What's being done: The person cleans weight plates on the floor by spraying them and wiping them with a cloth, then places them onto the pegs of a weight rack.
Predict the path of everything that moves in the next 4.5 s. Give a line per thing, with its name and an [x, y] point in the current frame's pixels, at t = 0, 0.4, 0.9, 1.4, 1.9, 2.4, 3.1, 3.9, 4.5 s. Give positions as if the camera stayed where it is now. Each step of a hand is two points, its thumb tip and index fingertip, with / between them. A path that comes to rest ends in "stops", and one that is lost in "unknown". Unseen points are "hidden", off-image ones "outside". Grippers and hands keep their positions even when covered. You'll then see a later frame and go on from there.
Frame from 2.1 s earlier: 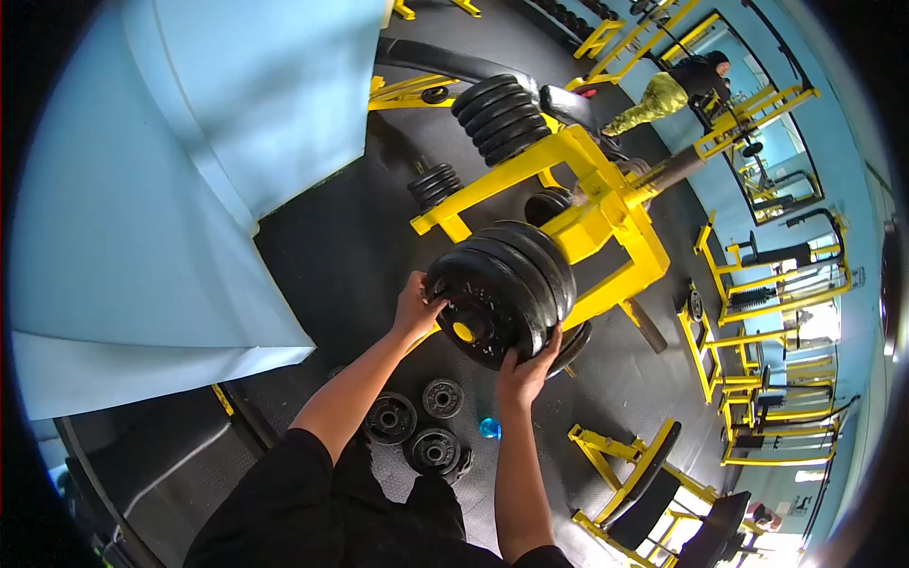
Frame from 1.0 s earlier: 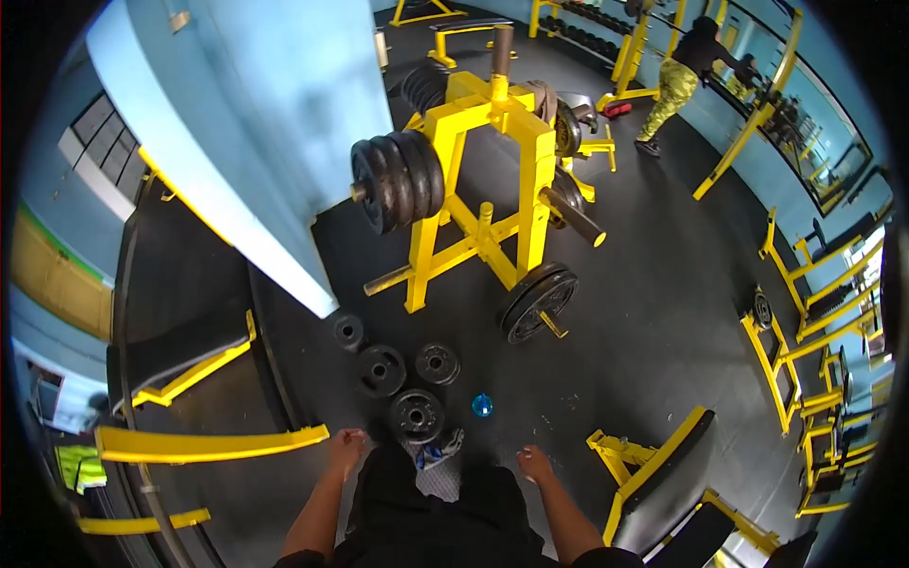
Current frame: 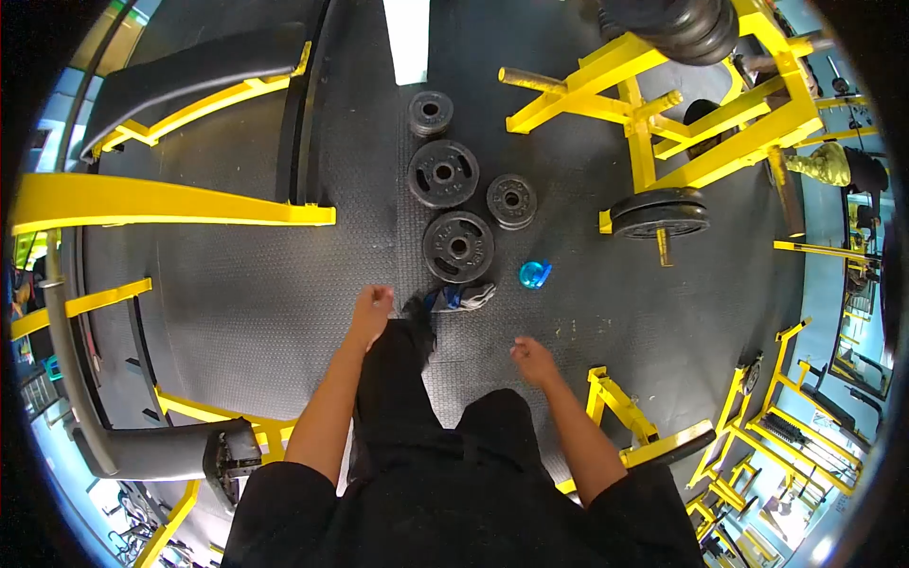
blue spray bottle: [534, 274] [534, 274] [496, 282] [490, 294] [497, 295] [475, 289] [495, 296] [520, 258] [520, 258]
gray and blue cloth: [460, 298] [460, 298] [460, 298] [460, 298] [460, 298] [460, 298] [460, 298] [464, 298] [475, 285]
left hand: [390, 292]/[389, 293] [440, 237]/[435, 231] [495, 299]/[495, 275] [457, 280]/[446, 264] [453, 267]/[441, 253] [441, 258]/[426, 249] [441, 258]/[426, 249] [457, 308]/[453, 299] [482, 300]/[483, 290]
right hand: [514, 352]/[519, 343] [540, 283]/[555, 273] [493, 291]/[496, 267] [478, 284]/[478, 273] [486, 280]/[490, 275] [461, 274]/[467, 273] [490, 289]/[497, 276] [527, 278]/[542, 271] [475, 295]/[483, 285]

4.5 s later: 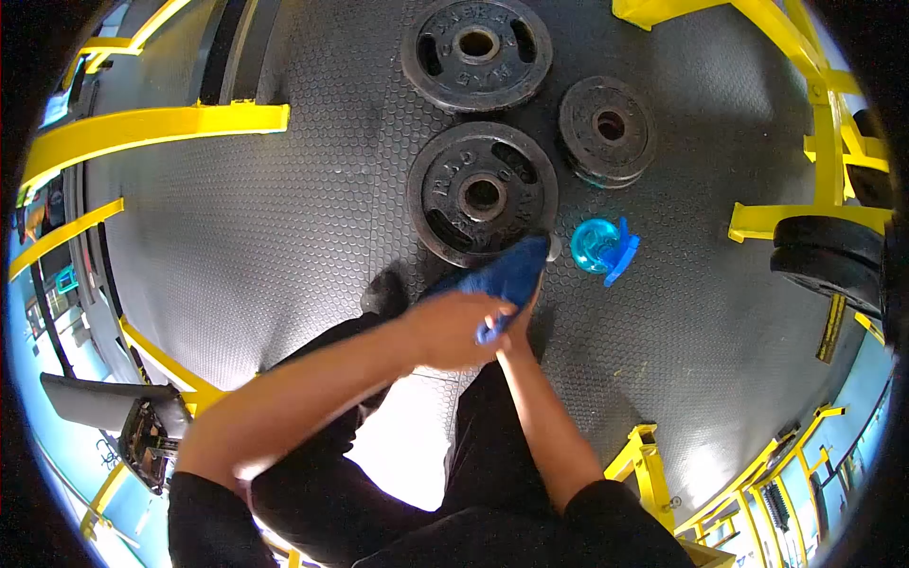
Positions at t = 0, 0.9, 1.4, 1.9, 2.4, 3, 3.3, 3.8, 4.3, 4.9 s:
gray and blue cloth: [500, 281] [454, 240] [464, 193] [441, 194] [498, 228] [446, 180] [463, 233] [510, 285] [512, 271] [532, 229]
left hand: [499, 340]/[509, 308] [408, 208]/[413, 220] [385, 197]/[410, 206] [385, 191]/[415, 211] [384, 186]/[410, 206] [375, 191]/[406, 211] [409, 190]/[405, 185] [446, 182]/[417, 166] [452, 199]/[420, 159] [446, 207]/[415, 150]
right hand: [499, 291]/[520, 270] [443, 266]/[461, 227] [474, 190]/[504, 149] [412, 226]/[431, 185] [495, 227]/[537, 201] [398, 201]/[404, 155] [446, 282]/[434, 241] [535, 265]/[541, 260] [533, 199]/[551, 213] [532, 178]/[567, 199]

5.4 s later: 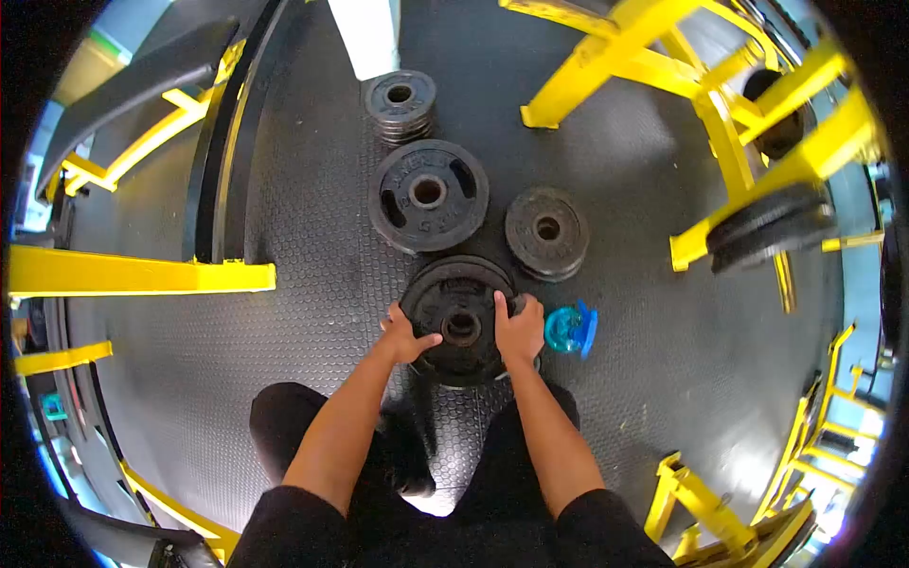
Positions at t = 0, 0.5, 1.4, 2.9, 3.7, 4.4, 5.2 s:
gray and blue cloth: [518, 307] [487, 387] [496, 393] [511, 369] [515, 351] [557, 353] [515, 389]
large black weight plate with grip slots: [460, 327] [463, 328] [475, 337] [451, 393] [461, 345] [465, 335] [469, 330]
left hand: [441, 343]/[389, 302] [447, 295]/[429, 261] [460, 295]/[474, 269] [379, 392]/[409, 379] [423, 355]/[414, 342] [426, 331]/[406, 309] [460, 337]/[453, 305]
right hand: [500, 296]/[527, 298] [482, 358]/[514, 350] [488, 375]/[523, 358] [514, 349]/[506, 328] [511, 341]/[528, 329] [562, 337]/[560, 342] [561, 335]/[577, 320]

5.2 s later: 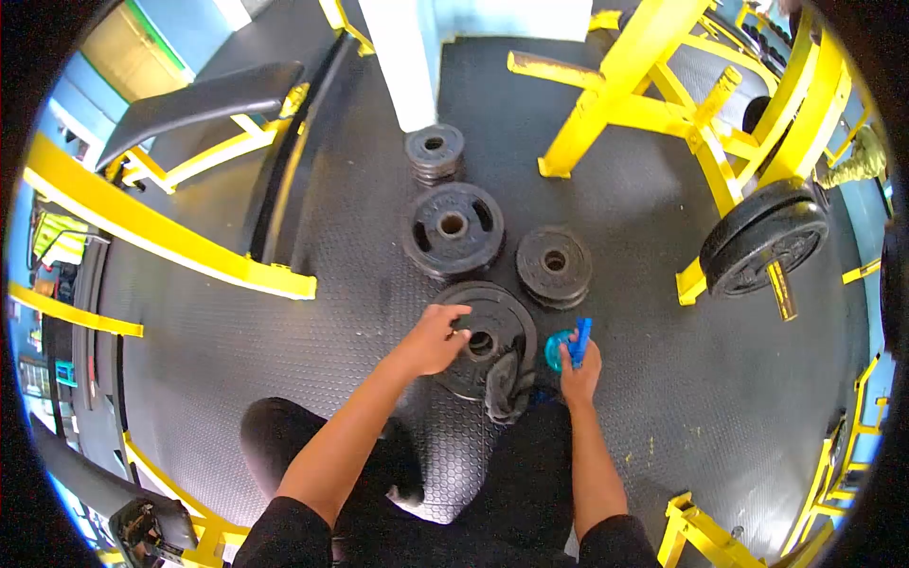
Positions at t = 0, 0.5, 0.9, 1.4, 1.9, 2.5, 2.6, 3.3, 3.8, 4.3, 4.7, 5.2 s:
blue spray bottle: [568, 348] [541, 449] [551, 463] [481, 439] [478, 435] [480, 421] [478, 430] [489, 434] [570, 382] [601, 378] stops
gray and blue cloth: [510, 386] [514, 386] [529, 410] [534, 408] [534, 408] [534, 408] [534, 408] [534, 408] [534, 408] [534, 408] [541, 403] [554, 426]
left hand: [464, 333]/[462, 307] [513, 413]/[514, 386] [508, 425]/[519, 395] [389, 313]/[387, 282] [374, 295]/[370, 270] [387, 294]/[383, 270] [388, 293]/[384, 270] [400, 295]/[395, 271] [421, 307]/[417, 282] [460, 328]/[456, 300] [540, 429]/[550, 402] [544, 424]/[553, 405]
right hand: [561, 350]/[576, 337] [549, 443]/[565, 442] [566, 446]/[591, 429] [463, 415]/[472, 404] [466, 410]/[473, 404] [472, 386]/[480, 389] [469, 399]/[477, 401] [487, 405]/[493, 407] [561, 372]/[591, 357] [587, 388]/[613, 371] [586, 444]/[641, 425] [545, 469]/[589, 437]

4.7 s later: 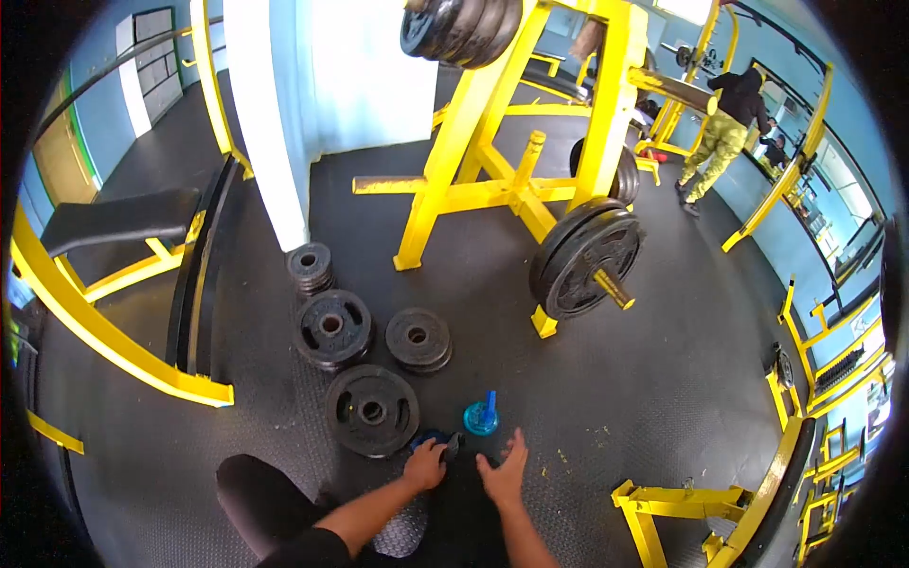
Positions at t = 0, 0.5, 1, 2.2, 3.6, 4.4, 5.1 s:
gray and blue cloth: [436, 446] [447, 456] [399, 441] [396, 433] [350, 412] [385, 453] [340, 379]
left hand: [443, 466]/[444, 443] [437, 455]/[440, 440] [377, 424]/[378, 411] [345, 439]/[326, 425] [316, 423]/[317, 425] [318, 416]/[315, 422] [325, 411]/[310, 401]
right hand: [478, 461]/[519, 432] [449, 487]/[476, 453] [414, 433]/[427, 421] [379, 427]/[381, 417] [328, 440]/[319, 422] [384, 434]/[390, 455] [357, 354]/[340, 346]

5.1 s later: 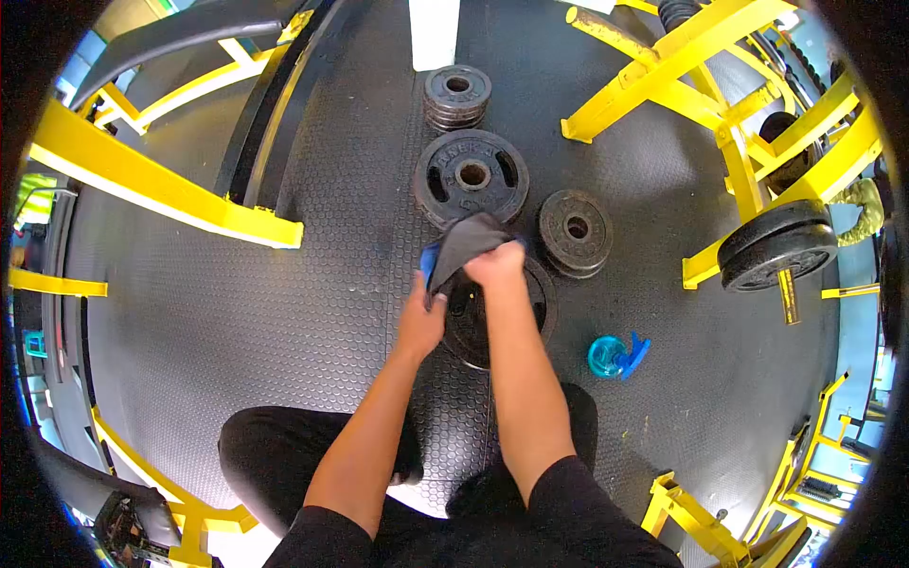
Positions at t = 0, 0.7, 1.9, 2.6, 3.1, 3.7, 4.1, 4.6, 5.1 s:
gray and blue cloth: [462, 250] [530, 385] [522, 384] stops
large black weight plate with grip slots: [487, 308] [495, 310] [392, 559] hidden hidden [553, 25] [569, 65] [579, 74] [622, 101]
left hand: [438, 295]/[417, 272] [451, 306]/[443, 277] [297, 529]/[263, 495] unknown
right hand: [501, 226]/[482, 209] [535, 380]/[562, 372] outside unknown

